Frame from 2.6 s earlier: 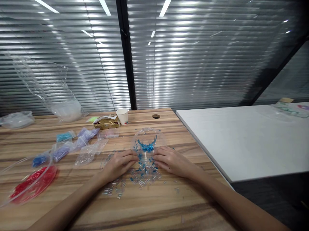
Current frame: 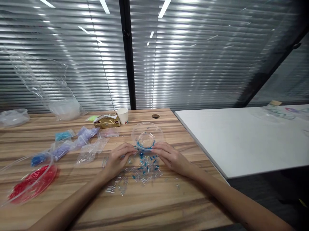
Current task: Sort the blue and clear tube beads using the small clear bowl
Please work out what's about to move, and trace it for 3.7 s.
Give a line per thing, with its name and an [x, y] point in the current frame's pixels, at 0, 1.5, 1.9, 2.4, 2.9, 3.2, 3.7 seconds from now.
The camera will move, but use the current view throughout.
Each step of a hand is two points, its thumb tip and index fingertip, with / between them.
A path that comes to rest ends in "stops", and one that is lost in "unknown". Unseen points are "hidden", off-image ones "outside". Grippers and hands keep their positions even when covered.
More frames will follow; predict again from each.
blue tube bead: hidden hidden hidden [144, 183] [134, 170] [132, 165] [133, 168]
left hand: [133, 152]/[138, 153] [140, 161]/[142, 165] [142, 163]/[144, 166] [147, 188]/[147, 183] [135, 173]/[139, 168] [133, 173]/[138, 165] [133, 177]/[138, 169]
right hand: [160, 155]/[151, 152] [165, 149]/[156, 144] [166, 152]/[157, 148] [167, 154]/[158, 150] [168, 154]/[159, 151] [171, 151]/[162, 149] [162, 164]/[152, 164]

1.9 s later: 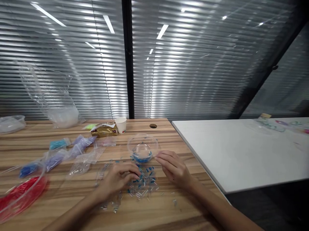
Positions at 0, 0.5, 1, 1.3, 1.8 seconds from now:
blue tube bead: hidden [139, 196] [130, 181] [127, 177] [128, 179]
left hand: [138, 175]/[140, 178] [142, 203]/[142, 197] [131, 185]/[135, 180] [129, 185]/[134, 177] [129, 190]/[133, 181]
right hand: [163, 163]/[154, 159] [164, 165]/[154, 161] [165, 165]/[155, 162] [168, 162]/[158, 160] [158, 176]/[148, 176]

